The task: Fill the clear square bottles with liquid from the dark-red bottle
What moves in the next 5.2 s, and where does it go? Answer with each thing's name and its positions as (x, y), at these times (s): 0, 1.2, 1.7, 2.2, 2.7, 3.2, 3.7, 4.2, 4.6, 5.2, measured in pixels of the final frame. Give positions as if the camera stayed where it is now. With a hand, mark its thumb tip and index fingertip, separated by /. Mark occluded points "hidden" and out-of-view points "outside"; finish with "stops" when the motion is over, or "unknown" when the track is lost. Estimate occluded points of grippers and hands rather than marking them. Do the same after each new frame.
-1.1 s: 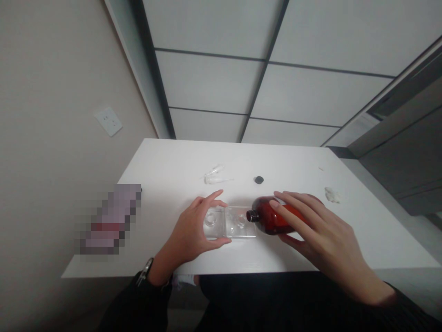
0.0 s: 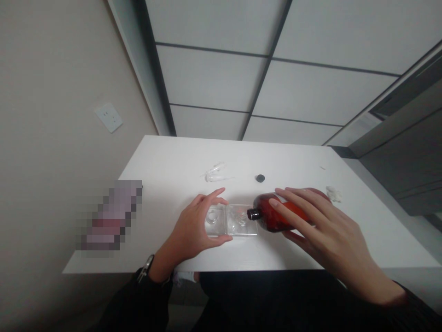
dark-red bottle: (287, 211) (296, 208) (298, 207) (298, 207) (297, 207) stops
right hand: (289, 215)/(270, 202) (303, 213)/(277, 200) (303, 211)/(278, 200) (302, 213)/(276, 198) (300, 211)/(275, 201) stops

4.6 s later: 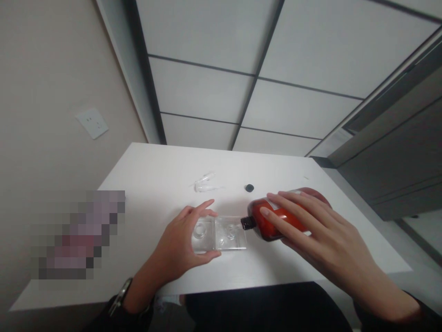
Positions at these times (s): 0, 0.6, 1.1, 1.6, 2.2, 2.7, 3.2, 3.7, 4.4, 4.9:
right hand: (290, 220)/(264, 210) (288, 221)/(263, 212) (288, 221)/(260, 211) (289, 218)/(260, 210) (291, 218)/(261, 211) (294, 216)/(260, 211) (291, 218)/(257, 212) (289, 220)/(254, 214) (289, 220)/(252, 213) (280, 224)/(247, 218)

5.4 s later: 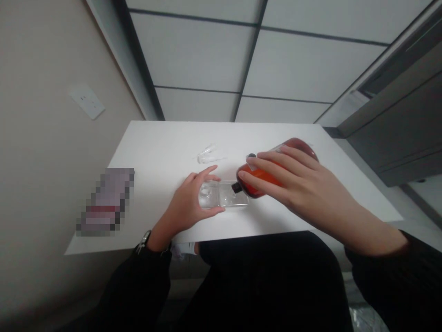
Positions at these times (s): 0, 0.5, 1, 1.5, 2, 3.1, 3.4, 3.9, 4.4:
dark-red bottle: (275, 169) (270, 177) (270, 184) (279, 187) (271, 186) (269, 187) (265, 189) (264, 186) (267, 186)
clear square bottle: (209, 195) (209, 195) (209, 195) (209, 195) (209, 195) (203, 200) (202, 200) (208, 195) (209, 191)
left hand: (221, 207)/(218, 167) (197, 220)/(192, 157) (170, 197)/(173, 172) (201, 211)/(191, 178) (208, 219)/(212, 199) (210, 211)/(195, 181) (213, 209)/(195, 171) (221, 206)/(224, 170) (223, 205)/(227, 159)
right hand: (271, 180)/(242, 175) (261, 181)/(240, 180) (264, 194)/(255, 169) (268, 194)/(289, 168) (259, 192)/(279, 168) (257, 194)/(273, 170) (254, 197)/(267, 172) (266, 191)/(275, 169) (294, 185)/(279, 170)

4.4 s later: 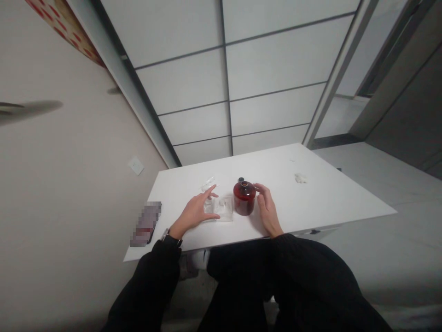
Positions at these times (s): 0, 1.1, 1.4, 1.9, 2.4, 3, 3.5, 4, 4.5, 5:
dark-red bottle: (244, 198) (234, 188) stops
black bottle cap: (241, 179) hidden hidden hidden (249, 172) (236, 176) stops
clear square bottle: (209, 208) (202, 201) stops
clear square bottle: (223, 208) (218, 198) stops
left hand: (219, 218)/(217, 185) (197, 182)/(194, 173) (193, 179)/(199, 177) (194, 176)/(202, 178) (196, 179)/(212, 184) (200, 180)/(211, 183) stops
right hand: (258, 194)/(255, 186) (242, 190)/(245, 187) (242, 180)/(238, 173) (243, 185)/(238, 185) (244, 174)/(245, 169) (233, 176)/(231, 171) (230, 177)/(232, 171) (231, 176)/(235, 172) (232, 173)/(228, 173) (232, 173)/(227, 175)

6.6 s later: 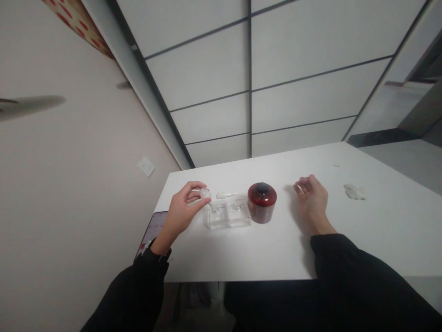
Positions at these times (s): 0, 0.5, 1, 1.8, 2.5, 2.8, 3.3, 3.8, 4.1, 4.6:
clear square bottle: (217, 215) (217, 215) (217, 215) (217, 215) (217, 215) (218, 214) (219, 212) (219, 206) stops
clear square bottle: (238, 213) (238, 213) (238, 213) (238, 213) (238, 213) (239, 213) (240, 211) (240, 203) stops
clear pump head with tube: (206, 195) (214, 204) (214, 204) (214, 204) (214, 204) (214, 203) (216, 201) (216, 196) stops
clear pump head with tube: (226, 196) (226, 196) (219, 187) (227, 199) (234, 201) (235, 200) (238, 199) (238, 194) stops
crumpled white tissue: (355, 192) (355, 192) (355, 192) (355, 192) (355, 192) (355, 192) (355, 192) (355, 192) (355, 192) (319, 199)
left hand: (210, 198)/(204, 190) (204, 184)/(206, 178) (218, 190)/(217, 186) (221, 198)/(227, 195) (222, 222)/(200, 190) (229, 222)/(204, 195) (234, 222)/(203, 194) (235, 212)/(208, 188) (224, 212)/(197, 190) (206, 220)/(204, 205)
right hand: (310, 171)/(306, 183) (312, 171)/(307, 182) (310, 172)/(308, 182) (308, 173)/(307, 181) (297, 172)/(291, 179) (270, 184)/(265, 191) (270, 180)/(268, 190) (268, 181)/(265, 191) (303, 174)/(294, 176) (308, 208)/(310, 196)

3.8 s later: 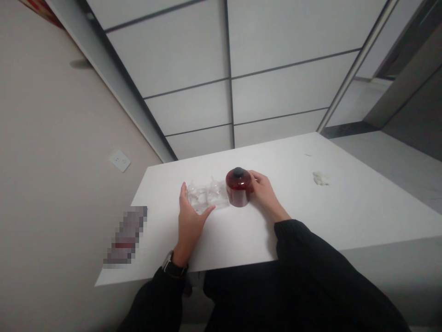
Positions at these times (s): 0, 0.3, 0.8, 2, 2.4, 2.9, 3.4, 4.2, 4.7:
crumpled white tissue: (321, 178) (321, 178) (293, 190) hidden (296, 211) hidden hidden (340, 178) (340, 178)
left hand: (214, 204)/(185, 182) (202, 205)/(174, 184) (185, 214)/(183, 200) (181, 214)/(184, 201) (186, 213)/(179, 199) stops
right hand: (244, 173)/(242, 182) (276, 165)/(269, 167) (282, 197)/(284, 185) (181, 271)/(180, 247) (283, 221)/(288, 206) (222, 249)/(216, 230) (322, 189)/(328, 177) (298, 195)/(303, 182) (298, 200)/(303, 185)

